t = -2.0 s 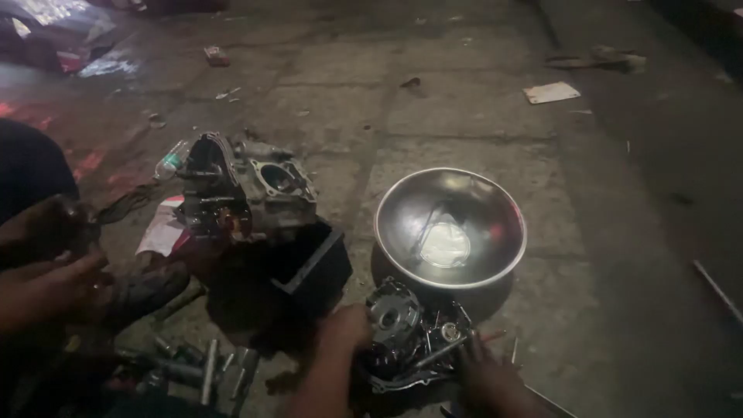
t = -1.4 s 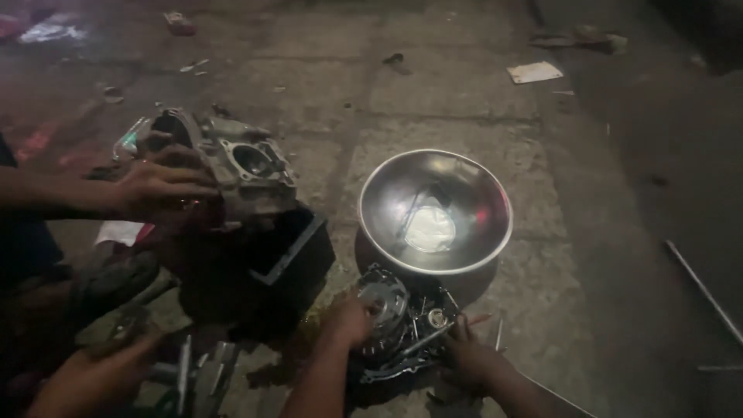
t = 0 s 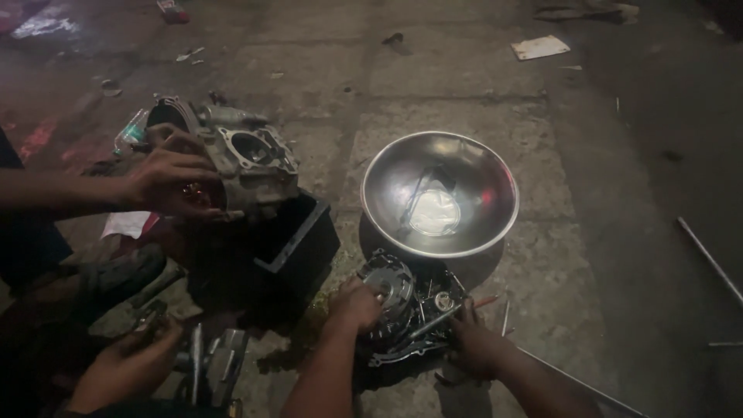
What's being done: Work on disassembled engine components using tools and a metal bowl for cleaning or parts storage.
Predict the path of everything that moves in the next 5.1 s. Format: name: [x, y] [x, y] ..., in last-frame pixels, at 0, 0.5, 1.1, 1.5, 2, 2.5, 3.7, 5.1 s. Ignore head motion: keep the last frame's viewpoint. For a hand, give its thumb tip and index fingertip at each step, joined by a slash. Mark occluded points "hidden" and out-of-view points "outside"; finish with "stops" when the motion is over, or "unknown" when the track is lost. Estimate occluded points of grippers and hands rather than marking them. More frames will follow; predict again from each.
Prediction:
left hand: [380, 306]/[384, 290] [376, 293]/[363, 285] [375, 302]/[375, 292] [367, 296]/[378, 289] [375, 317]/[381, 292] [374, 315]/[380, 289] [374, 311]/[370, 300] [370, 296]/[367, 290]
right hand: [449, 359]/[441, 310] [447, 359]/[441, 310] [451, 360]/[442, 312] [450, 358]/[443, 314] [445, 360]/[438, 317] [448, 359]/[439, 313] [407, 340]/[398, 277] [409, 344]/[399, 278]

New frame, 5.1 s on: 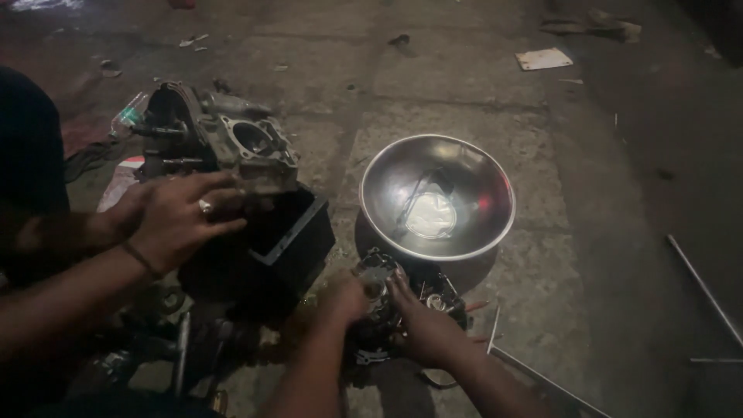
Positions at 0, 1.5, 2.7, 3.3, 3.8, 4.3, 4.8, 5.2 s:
left hand: [362, 292]/[360, 287] [355, 291]/[367, 280] [373, 297]/[371, 287] [371, 295]/[371, 288] [364, 302]/[372, 286] [371, 315]/[375, 288] [362, 298]/[366, 285] [359, 283]/[359, 278]

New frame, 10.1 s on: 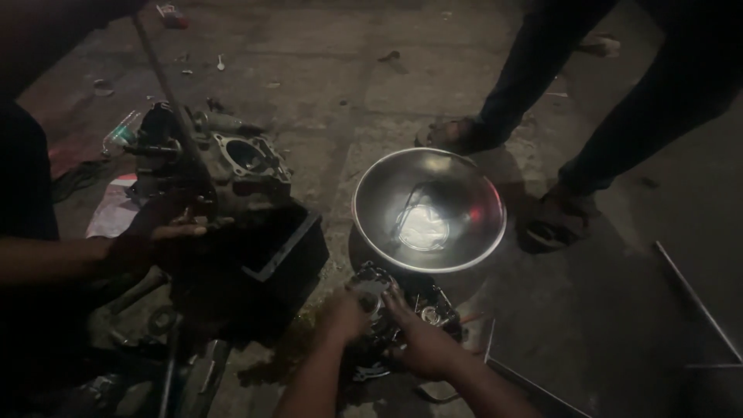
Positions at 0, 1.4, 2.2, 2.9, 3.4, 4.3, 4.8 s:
left hand: [358, 307]/[362, 287] [355, 308]/[361, 304] [357, 309]/[367, 305] [370, 311]/[369, 304] [354, 297]/[353, 293] [359, 308]/[372, 301] [357, 305]/[366, 297]

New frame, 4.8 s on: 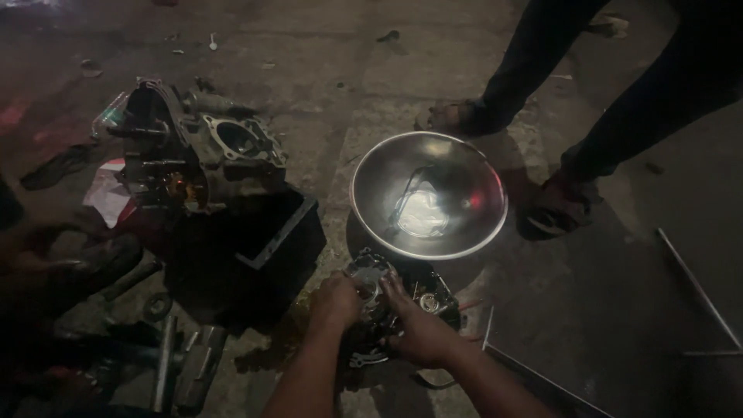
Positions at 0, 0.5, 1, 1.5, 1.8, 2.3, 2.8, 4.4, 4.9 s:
left hand: [352, 294]/[361, 286] [355, 299]/[362, 288] [352, 295]/[352, 282] [356, 302]/[364, 286] [357, 310]/[366, 290] [354, 292]/[348, 281] [352, 295]/[357, 283] [350, 309]/[349, 294] [347, 312]/[342, 295]
right hand: [385, 344]/[385, 273] [383, 345]/[382, 273] [386, 346]/[383, 274] [384, 347]/[385, 275] [385, 347]/[386, 275] [385, 343]/[385, 273] [389, 341]/[387, 279] [384, 318]/[386, 291] [367, 338]/[374, 281]

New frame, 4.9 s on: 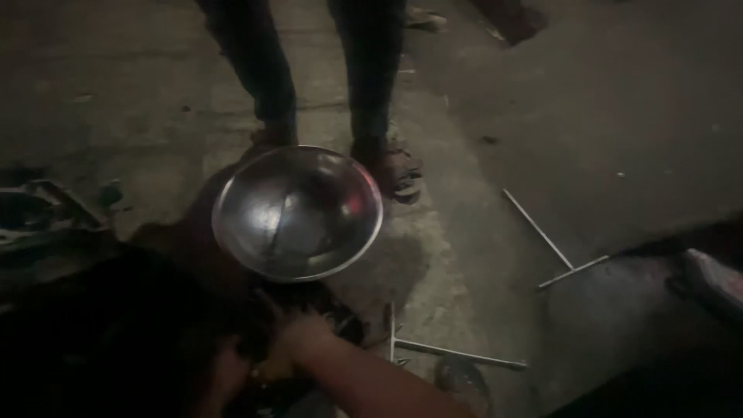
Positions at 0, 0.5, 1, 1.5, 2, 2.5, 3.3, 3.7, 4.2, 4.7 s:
round metal clutch assembly: [262, 331] [251, 340] [256, 339] [254, 340] [253, 342] [275, 335] [287, 331] [280, 329] hidden hidden
left hand: [246, 352]/[236, 336] [237, 351]/[231, 332] [247, 351]/[242, 334] [242, 351]/[240, 332] [257, 364]/[247, 345] [272, 335]/[267, 325] [289, 330]/[280, 317] [223, 356]/[220, 360] outside outside
right hand: [255, 376]/[254, 313] [238, 380]/[252, 337] [250, 382]/[249, 319] [252, 381]/[249, 323] [246, 381]/[249, 324] [267, 375]/[257, 342] [283, 369]/[285, 320] [276, 354]/[260, 316] [242, 368]/[210, 352] unknown

